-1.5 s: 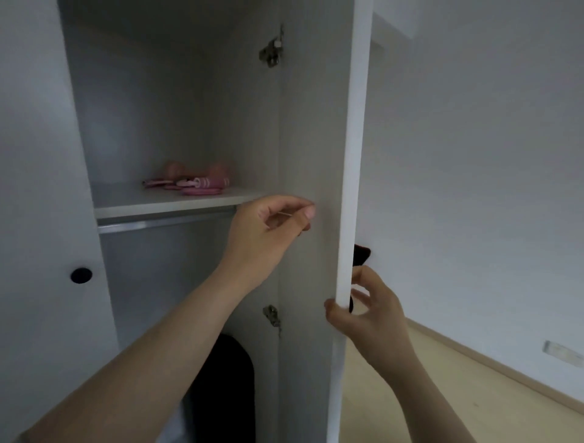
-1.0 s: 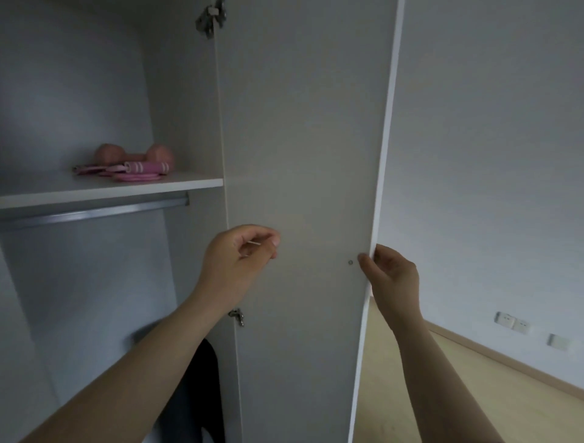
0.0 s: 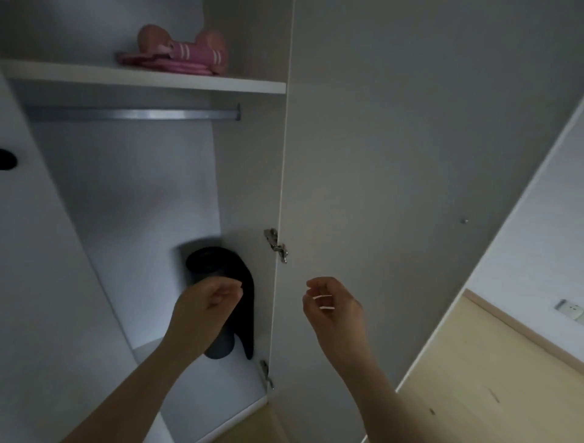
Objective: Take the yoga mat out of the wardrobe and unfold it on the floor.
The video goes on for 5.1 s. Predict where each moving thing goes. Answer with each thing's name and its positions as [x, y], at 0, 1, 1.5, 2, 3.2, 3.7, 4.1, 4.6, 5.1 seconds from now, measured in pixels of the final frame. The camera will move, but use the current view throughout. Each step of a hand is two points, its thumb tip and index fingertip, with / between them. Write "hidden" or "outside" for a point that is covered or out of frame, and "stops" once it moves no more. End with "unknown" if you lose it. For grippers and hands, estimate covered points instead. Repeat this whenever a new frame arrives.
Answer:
dark gray yoga mat: [224, 306] [224, 306] [225, 300] [222, 301] [223, 353] [227, 361] [233, 371] [251, 415] outside
left hand: [240, 291]/[245, 285] [206, 264]/[204, 258] [210, 273]/[201, 261] [207, 278]/[203, 265] [230, 320]/[218, 325] [214, 322]/[217, 318] [212, 318]/[192, 321] [213, 354]/[217, 346] [253, 396]/[265, 384]
right hand: [307, 295]/[305, 285] [239, 263]/[243, 256] [238, 278]/[246, 267] [235, 282]/[239, 284] [241, 332]/[237, 329] [225, 315]/[238, 324] [231, 325]/[238, 332] [244, 363]/[251, 367] [280, 437]/[283, 442]

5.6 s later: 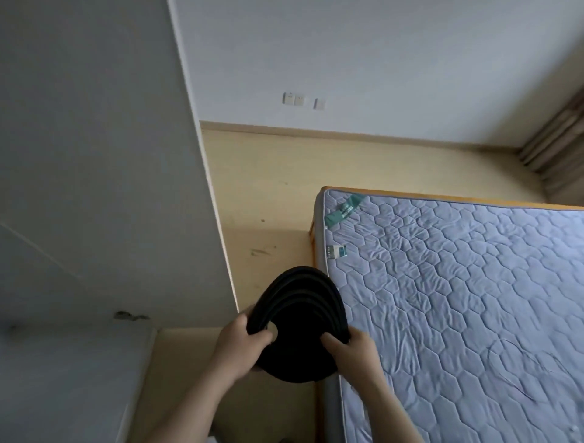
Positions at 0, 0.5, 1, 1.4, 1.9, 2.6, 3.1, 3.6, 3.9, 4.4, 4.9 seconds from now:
dark gray yoga mat: [298, 324] [328, 243] [331, 169] [327, 128] [308, 85] [331, 42] [361, 24] [408, 38] [441, 47] [480, 63] [515, 74]
left hand: [269, 333]/[268, 326] [304, 244]/[305, 223] [309, 170]/[310, 156] [311, 130]/[314, 116] [294, 86]/[298, 72] [321, 40]/[324, 31] [352, 22]/[355, 16] [400, 35]/[405, 30] [432, 44]/[437, 42] [472, 59]/[477, 58] [508, 71]/[509, 71]
right hand: [321, 340]/[327, 343] [346, 258]/[351, 265] [346, 181]/[348, 184] [341, 140]/[343, 142] [320, 95]/[321, 97] [339, 49]/[341, 54] [367, 30]/[368, 39] [413, 43]/[412, 48] [447, 48]/[446, 55] [485, 65]/[485, 72] [520, 76]/[519, 81]

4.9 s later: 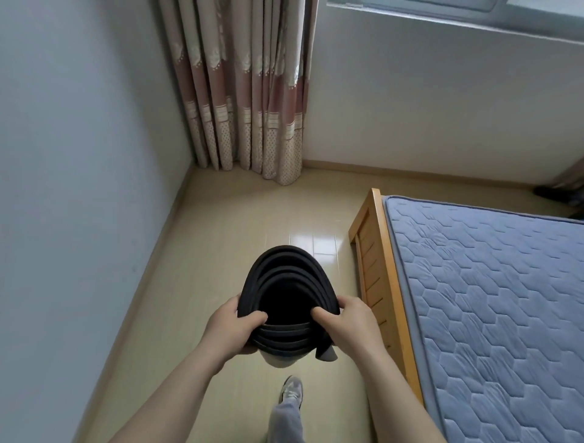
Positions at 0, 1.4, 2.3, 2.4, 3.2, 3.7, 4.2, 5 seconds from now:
dark gray yoga mat: [288, 304] [289, 192] [253, 203] [249, 203] [249, 231] [264, 248] [264, 246] [271, 246]
left hand: [264, 312]/[261, 305] [275, 197]/[276, 196] [240, 187]/[236, 208] [238, 185]/[231, 208] [218, 222]/[211, 225] [232, 249]/[225, 234] [243, 234]/[242, 230] [264, 227]/[267, 220]
right hand: [314, 306]/[319, 309] [302, 190]/[307, 192] [248, 202]/[256, 207] [239, 202]/[248, 204] [239, 235]/[247, 228] [243, 254]/[249, 244] [248, 236]/[254, 231] [283, 236]/[288, 228]

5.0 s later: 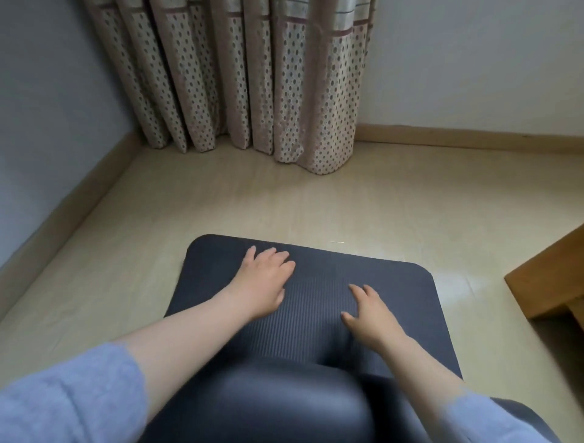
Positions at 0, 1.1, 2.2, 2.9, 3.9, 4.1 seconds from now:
dark gray yoga mat: [306, 352] [303, 319] [298, 307] [301, 319] [293, 362] [292, 374]
left hand: [279, 284]/[288, 261] [285, 261]/[272, 248] [274, 238]/[268, 238] [297, 283]/[293, 265] [284, 353]/[270, 345] [284, 355]/[268, 370]
right hand: [341, 309]/[351, 281] [367, 267]/[370, 260] [363, 242]/[361, 243] [342, 270]/[348, 258] [335, 319]/[342, 295] [332, 322]/[339, 313]

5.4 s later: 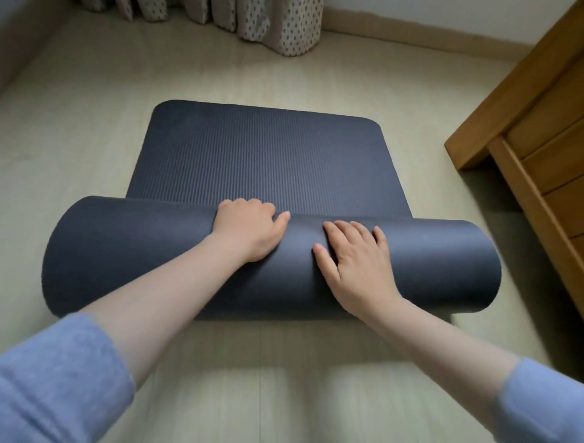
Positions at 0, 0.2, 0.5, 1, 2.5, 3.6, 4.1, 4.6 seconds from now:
dark gray yoga mat: [272, 215] [272, 225] [282, 244] [278, 265] [294, 366] outside outside outside
left hand: [286, 209]/[265, 217] [283, 233]/[262, 235] [285, 271]/[266, 259] [288, 285]/[267, 289] [298, 408]/[269, 399] outside outside outside
right hand: [319, 244]/[327, 231] [311, 234]/[323, 238] [312, 253]/[324, 267] [317, 297]/[327, 296] [332, 419]/[346, 430] outside outside outside

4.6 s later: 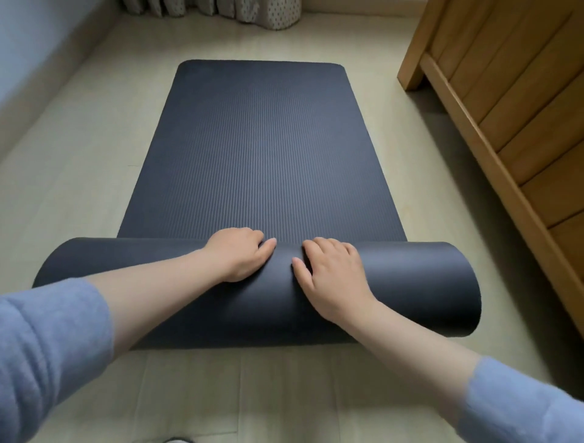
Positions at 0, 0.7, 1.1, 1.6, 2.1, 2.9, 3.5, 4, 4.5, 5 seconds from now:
dark gray yoga mat: [262, 201] [268, 227] [268, 255] [255, 248] [257, 272] [253, 329] [242, 411] outside outside outside
left hand: [275, 237]/[256, 250] [274, 281]/[251, 285] [287, 298]/[263, 313] [286, 308]/[264, 317] [280, 355]/[257, 349] outside/[253, 416] outside outside outside outside
right hand: [297, 256]/[311, 263] [295, 279]/[314, 291] [323, 329]/[330, 321] [327, 321]/[338, 318] [303, 337]/[320, 348] [293, 385]/[312, 393] outside outside outside outside

